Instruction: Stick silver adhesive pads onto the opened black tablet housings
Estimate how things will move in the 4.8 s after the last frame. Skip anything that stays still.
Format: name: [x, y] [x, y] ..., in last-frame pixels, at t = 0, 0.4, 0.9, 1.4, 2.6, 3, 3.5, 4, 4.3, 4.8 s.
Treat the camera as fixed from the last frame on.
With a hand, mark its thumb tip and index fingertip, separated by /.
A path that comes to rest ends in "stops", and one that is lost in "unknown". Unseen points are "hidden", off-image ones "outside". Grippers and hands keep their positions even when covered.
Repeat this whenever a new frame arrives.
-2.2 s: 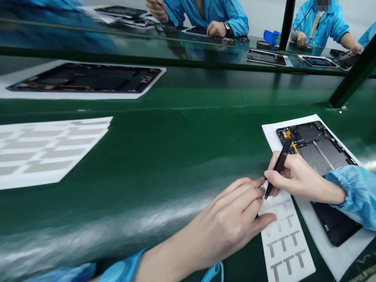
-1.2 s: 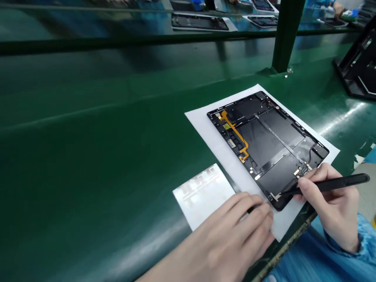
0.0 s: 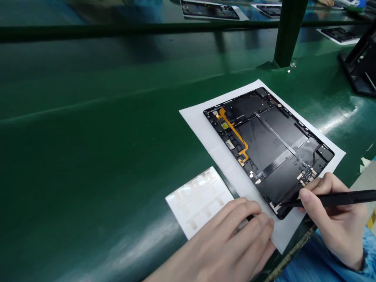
black tweezers: [332, 200] [332, 200] [324, 195] [319, 194] [323, 198] [321, 196] [324, 191] [312, 189] [314, 187] [317, 182]
left hand: [272, 235]/[272, 241] [270, 233]/[278, 220] [268, 233]/[273, 223] [269, 235]/[272, 229] [265, 226]/[280, 213] [266, 221]/[281, 211] [261, 230]/[278, 218] [263, 231]/[276, 224] [265, 227]/[276, 217] [274, 224]/[279, 214]
right hand: [298, 190]/[311, 212] [296, 194]/[309, 215] [291, 196]/[298, 207] [288, 196]/[295, 208] [289, 200]/[296, 211] [292, 196]/[297, 212] [297, 201]/[300, 207] [291, 198]/[296, 203] [290, 195]/[295, 201] [294, 189]/[298, 192]

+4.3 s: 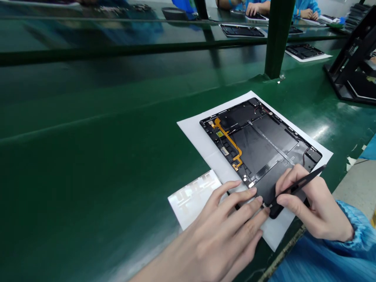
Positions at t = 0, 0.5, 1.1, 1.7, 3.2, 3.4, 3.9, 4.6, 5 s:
black tweezers: [300, 184] [303, 180] [314, 167] [321, 166] [316, 166] [307, 165] [213, 116] [192, 129] [192, 130]
opened black tablet housing on white paper: [261, 152] [261, 152] [261, 152] [261, 152] [18, 66] [11, 62] hidden hidden hidden
left hand: [258, 226]/[269, 217] [266, 222]/[272, 213] [265, 223]/[273, 212] [262, 220]/[271, 209] outside [9, 81]/outside [184, 137]/[184, 133] [184, 137]/[182, 135] [184, 136]/[181, 135]
right hand: [279, 193]/[284, 198] [283, 188]/[287, 190] [293, 174]/[295, 179] [303, 166]/[303, 173] [304, 168]/[298, 168] [295, 169]/[292, 175] [197, 124]/[210, 131] [189, 140]/[196, 136] [189, 141]/[196, 136]

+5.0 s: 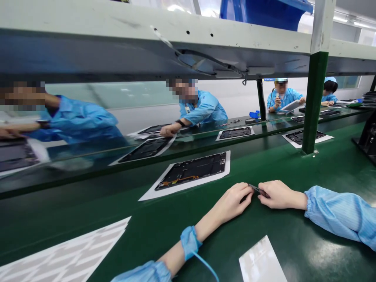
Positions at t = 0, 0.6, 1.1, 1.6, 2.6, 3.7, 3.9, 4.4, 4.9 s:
opened black tablet housing on white paper: [304, 137] [304, 137] [304, 137] [304, 137] [304, 137] [282, 143] [280, 143] [277, 145] [270, 146]
right hand: [257, 200]/[260, 196] [257, 200]/[260, 196] [257, 200]/[260, 196] [257, 200]/[260, 197] [257, 199]/[261, 196] [261, 155]/[263, 150] [262, 154]/[265, 150] [257, 156]/[260, 152] [256, 156]/[258, 152]

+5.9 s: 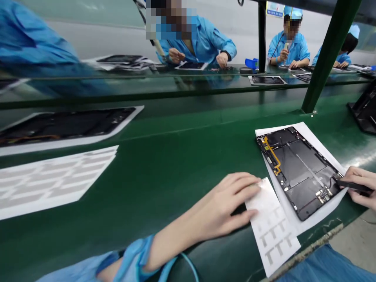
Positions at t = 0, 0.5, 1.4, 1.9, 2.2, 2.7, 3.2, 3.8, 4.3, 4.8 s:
black tweezers: [354, 186] [362, 178] [272, 160] [270, 160] [270, 160] [266, 159] [330, 173] [345, 195] [347, 195] [349, 197]
T-shaped silver adhesive pad: hidden hidden hidden [261, 185] [262, 185] [261, 184] [300, 193] [305, 204] stops
left hand: [253, 206]/[261, 193] [260, 213]/[272, 202] [261, 236]/[275, 212] [252, 232]/[275, 209] [269, 230]/[276, 209] [272, 229]/[277, 212] [270, 210]/[282, 207] [300, 239]/[303, 216] [301, 221]/[305, 218] [300, 220]/[306, 215]
right hand: [347, 187]/[336, 186] [349, 177]/[347, 187] [259, 165]/[265, 171] [259, 165]/[266, 170] [260, 166]/[266, 170] [254, 167]/[264, 172] [309, 179]/[317, 185] [320, 189]/[329, 203] [320, 189]/[330, 204] [320, 190]/[332, 207]

